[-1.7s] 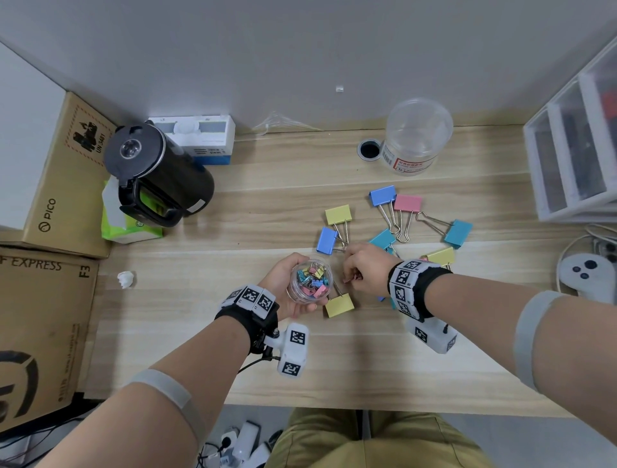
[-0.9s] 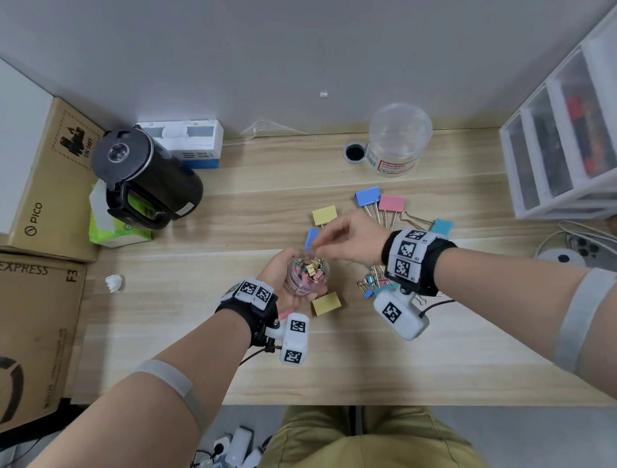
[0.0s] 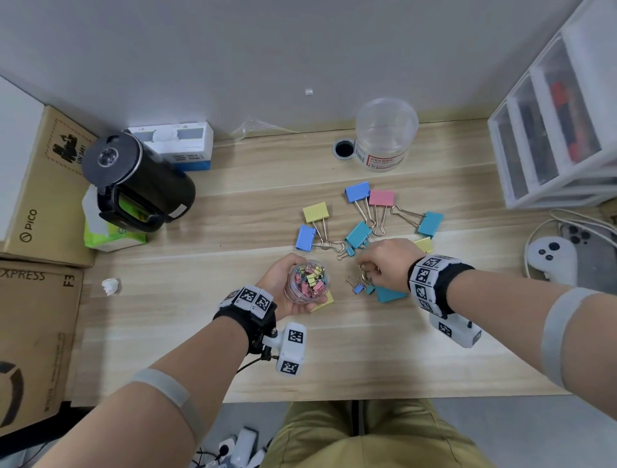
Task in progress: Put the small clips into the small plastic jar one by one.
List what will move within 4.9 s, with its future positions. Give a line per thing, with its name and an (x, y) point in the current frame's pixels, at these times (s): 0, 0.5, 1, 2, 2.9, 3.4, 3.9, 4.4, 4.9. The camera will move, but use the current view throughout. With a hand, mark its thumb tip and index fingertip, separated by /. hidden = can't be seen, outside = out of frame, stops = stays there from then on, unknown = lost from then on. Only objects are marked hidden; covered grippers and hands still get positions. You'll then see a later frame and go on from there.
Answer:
small blue binder clip: (359, 289) (359, 289) (359, 289) (359, 289) (339, 289) (332, 288) (337, 290) (345, 288) (352, 292)
small teal binder clip: (357, 254) (357, 254) (357, 254) (353, 259) (345, 277) hidden hidden hidden hidden
right hand: (374, 270)/(364, 271) (375, 274)/(367, 277) (402, 271)/(389, 267) (356, 290)/(347, 248) (344, 293)/(337, 273) (339, 291)/(333, 279) (342, 291)/(339, 285) (354, 286)/(347, 283) (361, 285)/(352, 281)

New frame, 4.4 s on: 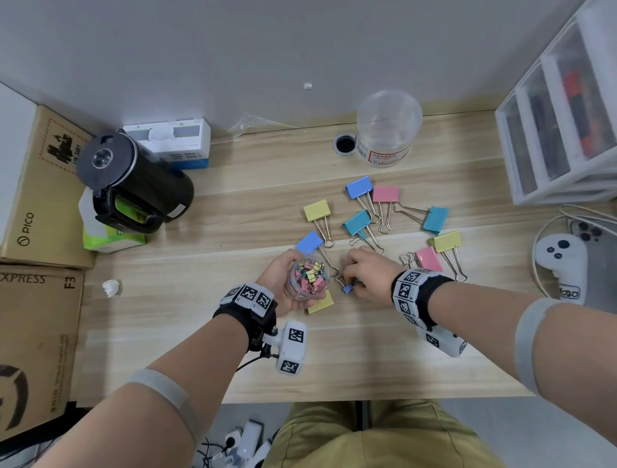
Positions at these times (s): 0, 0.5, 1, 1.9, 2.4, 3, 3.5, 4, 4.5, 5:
small clear plastic jar: (308, 278) (312, 278) (317, 269) (311, 271) (308, 271) (309, 267) (313, 263) (308, 268) stops
small teal binder clip: hidden hidden (344, 246) (321, 266) (318, 265) (319, 262) hidden hidden hidden hidden
small pink binder clip: (381, 290) (381, 290) (381, 290) (368, 284) hidden hidden hidden hidden hidden hidden
left hand: (307, 261)/(326, 276) (312, 262)/(331, 278) (317, 254)/(334, 273) (312, 254)/(330, 264) (309, 255)/(328, 268) (310, 251)/(329, 264) (316, 243)/(337, 256) (309, 250)/(327, 261) (305, 253)/(324, 264) (303, 252)/(323, 265)
right hand: (356, 287)/(349, 283) (364, 285)/(354, 281) (341, 258)/(335, 242) (367, 288)/(351, 273) (354, 297)/(351, 293) (376, 281)/(368, 282) (321, 253)/(321, 243) (375, 242)/(370, 241) (366, 252)/(358, 251) (366, 243)/(366, 243)

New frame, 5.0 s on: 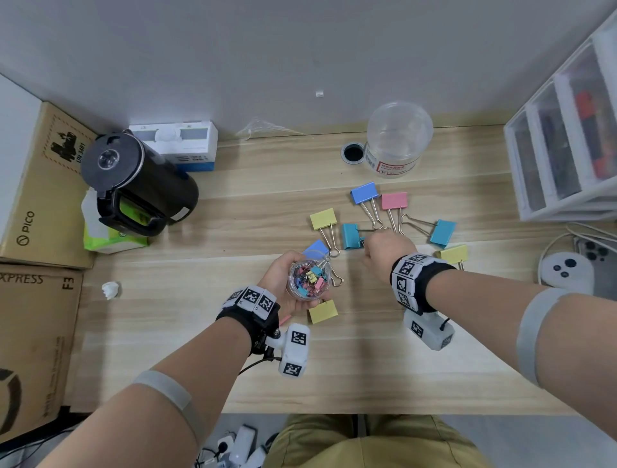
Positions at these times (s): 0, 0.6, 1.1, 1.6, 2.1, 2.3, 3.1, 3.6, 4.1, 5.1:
small clear plastic jar: (309, 280) (305, 280) (308, 279) (340, 276) (361, 273) (353, 275) (314, 276) stops
large teal binder clip: (351, 235) (347, 245) (354, 253) stops
large teal binder clip: (426, 310) (426, 310) (426, 310) (426, 310) (429, 310) (422, 311) (393, 321) (393, 321) (397, 303) (379, 313)
small blue binder clip: (429, 307) (429, 307) (429, 307) (429, 307) (429, 307) (429, 307) (429, 307) (429, 307) (397, 293) (386, 301)
left hand: (309, 262)/(328, 275) (306, 262)/(325, 274) (307, 262)/(326, 274) (344, 257)/(360, 270) (366, 254)/(379, 269) (357, 256)/(374, 271) (315, 258)/(334, 269) stops
right hand: (371, 254)/(371, 254) (366, 255)/(372, 247) (378, 254)/(377, 251) (433, 267)/(423, 269) (427, 287)/(442, 294) (416, 285)/(426, 293) (412, 300)/(402, 305) (395, 298)/(395, 297) (399, 274)/(392, 269) (391, 291)/(385, 281)

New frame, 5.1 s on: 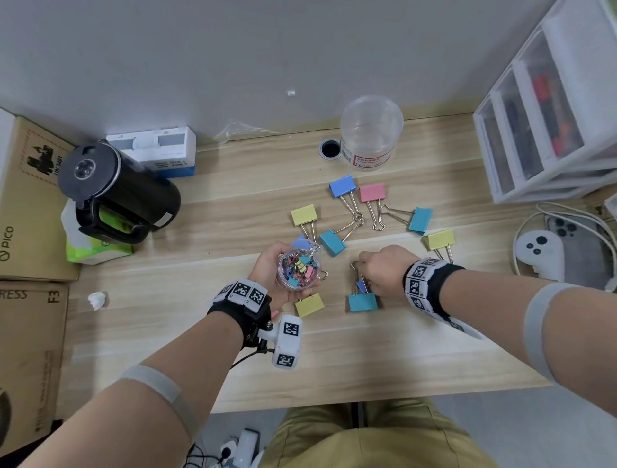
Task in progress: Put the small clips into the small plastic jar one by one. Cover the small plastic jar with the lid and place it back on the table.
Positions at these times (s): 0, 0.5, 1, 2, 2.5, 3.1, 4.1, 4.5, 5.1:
small clear plastic jar: (299, 269) (294, 266) (299, 264) (306, 260) (309, 252) (316, 248) (296, 163) stops
small clear lid: hidden hidden hidden (327, 242) (320, 224) (320, 234) (296, 158) (295, 159) (300, 158)
small blue binder clip: (362, 287) (359, 265) (354, 231) (296, 266) hidden hidden hidden hidden hidden
left hand: (297, 253)/(318, 264) (293, 248)/(315, 259) (297, 248)/(318, 261) (310, 238)/(332, 251) (310, 234)/(333, 246) (319, 221)/(337, 236) (289, 158)/(284, 164) (290, 161)/(284, 165) (283, 176)/(287, 193)
right hand: (375, 280)/(369, 271) (377, 283)/(372, 283) (352, 229)/(347, 231) (323, 206)/(323, 217) (314, 223)/(324, 219) (301, 236)/(326, 218) (295, 175)/(300, 154) (299, 170)/(301, 154) (344, 151)/(360, 120)

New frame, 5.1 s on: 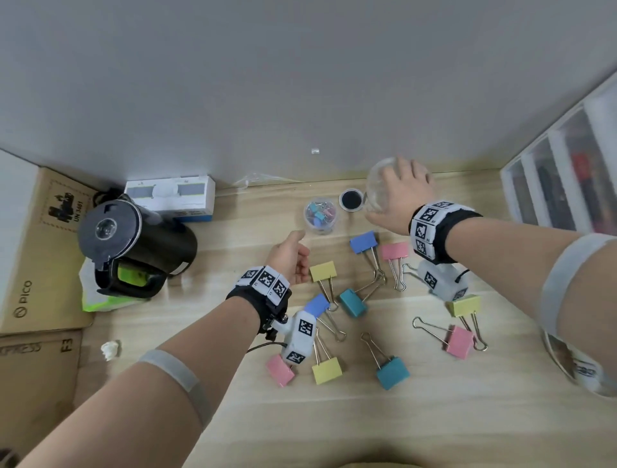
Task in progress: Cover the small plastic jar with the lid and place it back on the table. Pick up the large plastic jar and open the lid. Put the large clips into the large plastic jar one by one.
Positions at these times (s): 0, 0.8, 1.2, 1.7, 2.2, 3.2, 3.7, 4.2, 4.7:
large clear jar with red and white label: (388, 188) (363, 275) (366, 300) (348, 294) (337, 283) (349, 287) (343, 310) (334, 312) (320, 296)
large clear round lid: (393, 179) (400, 279) (400, 300) (404, 285) (447, 235) stops
large teal binder clip: (445, 284) (445, 284) (445, 284) (445, 284) (445, 284) (445, 284) (445, 284) (442, 283) (425, 273)
left hand: (303, 234)/(307, 253) (338, 247)/(351, 269) (346, 268)/(376, 302) (317, 273)/(346, 302) (313, 257)/(340, 285) (327, 258)/(348, 284) (323, 282)/(345, 309) (310, 288)/(335, 311) (291, 279)/(319, 294)
right hand: (368, 212)/(384, 178) (374, 243)/(371, 266) (374, 300)/(384, 257) (390, 327)/(391, 248) (428, 263)/(460, 215) (454, 289)/(475, 268) (463, 312)/(471, 294) (446, 302)/(452, 275) (419, 290)/(423, 263)

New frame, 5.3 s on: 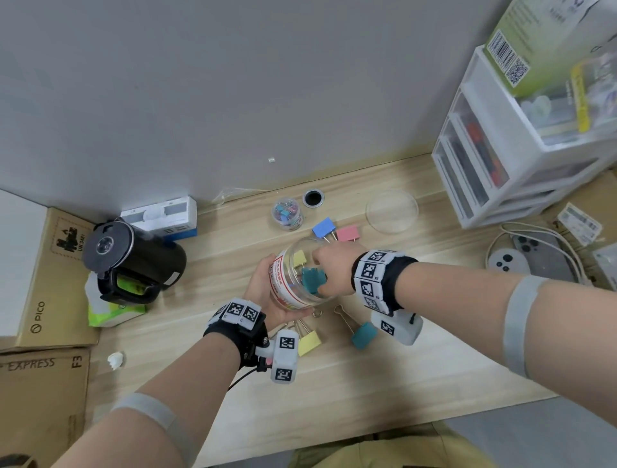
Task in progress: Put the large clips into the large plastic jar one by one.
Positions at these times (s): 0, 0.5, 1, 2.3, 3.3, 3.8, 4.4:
large clear jar with red and white label: (300, 276) (300, 279) (301, 279) (319, 283) (309, 276) (301, 280) (278, 294)
large teal binder clip: (313, 280) (308, 283) (318, 288) (332, 292) (323, 285) (319, 281) (283, 301)
large yellow binder clip: hidden (308, 254) (298, 265) (318, 275) (306, 262) (299, 267) (275, 283)
large pink binder clip: (417, 299) (417, 299) hidden (421, 303) (349, 294) (311, 289) (290, 302)
left hand: (280, 256)/(308, 273) (273, 260)/(303, 276) (281, 258)/(315, 277) (294, 268)/(327, 284) (292, 261)/(320, 274) (277, 267)/(306, 278) (251, 283)/(282, 294)
right hand: (321, 288)/(325, 270) (311, 260)/(304, 247) (299, 265)/(306, 257) (413, 309)/(410, 277) (312, 289)/(334, 279) (327, 245)/(335, 252) (345, 316)/(351, 309)

